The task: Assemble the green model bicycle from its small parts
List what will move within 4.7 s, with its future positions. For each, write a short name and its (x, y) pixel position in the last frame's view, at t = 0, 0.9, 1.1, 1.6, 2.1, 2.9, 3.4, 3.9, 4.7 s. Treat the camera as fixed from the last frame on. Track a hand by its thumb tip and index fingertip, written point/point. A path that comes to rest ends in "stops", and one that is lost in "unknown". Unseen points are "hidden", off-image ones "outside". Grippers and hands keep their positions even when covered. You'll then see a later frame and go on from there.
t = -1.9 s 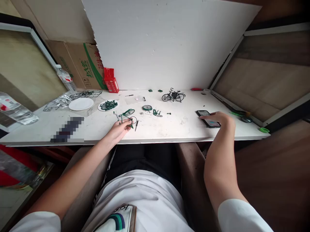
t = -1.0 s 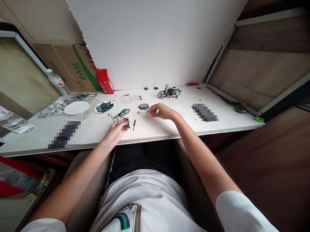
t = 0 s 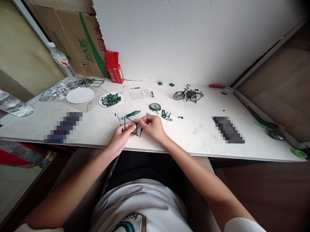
green model bicycle frame: (129, 121) (125, 122) (126, 123) (126, 124) (129, 126) (130, 128) stops
small black screwdriver: (141, 132) (143, 128) (145, 122) (144, 123) (142, 126) (137, 128) (136, 129) (136, 131) (135, 132)
left hand: (138, 125)/(137, 125) (132, 125)/(133, 125) (132, 127)/(133, 126) (133, 129)/(134, 128) (133, 131)/(135, 129) (132, 132)/(133, 130) (132, 132)/(134, 130) (133, 133)/(133, 132) (134, 134)/(135, 133)
right hand: (136, 119)/(138, 123) (148, 126)/(144, 127) (151, 121)/(148, 122) (149, 119)/(146, 119) (150, 121)/(145, 119) (142, 122)/(137, 117) (140, 121)/(135, 119) (138, 123)/(133, 121) (136, 125)/(130, 125)

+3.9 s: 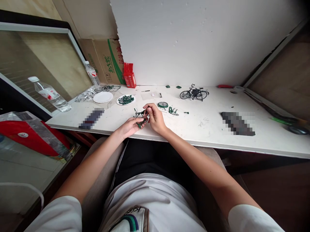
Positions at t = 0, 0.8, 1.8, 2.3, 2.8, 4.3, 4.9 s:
right hand: (148, 108)/(144, 108) (146, 110)/(142, 112) (148, 112)/(143, 113) (147, 112)/(142, 113) (148, 115)/(142, 114) (143, 113)/(138, 110) (142, 114)/(139, 111)

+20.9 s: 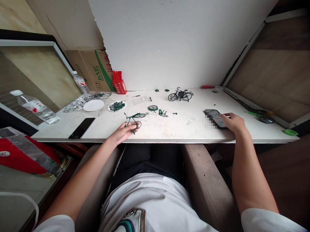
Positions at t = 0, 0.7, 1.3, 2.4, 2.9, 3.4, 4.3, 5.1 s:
left hand: (136, 126)/(138, 124) (136, 126)/(139, 124) (139, 132)/(141, 125) (140, 132)/(142, 126) (140, 131)/(142, 126) (139, 130)/(142, 125) (137, 123)/(139, 119) (137, 121)/(140, 119)
right hand: (220, 115)/(222, 117) (232, 105)/(230, 98) (162, 121)/(159, 118) (180, 104)/(183, 104) unknown

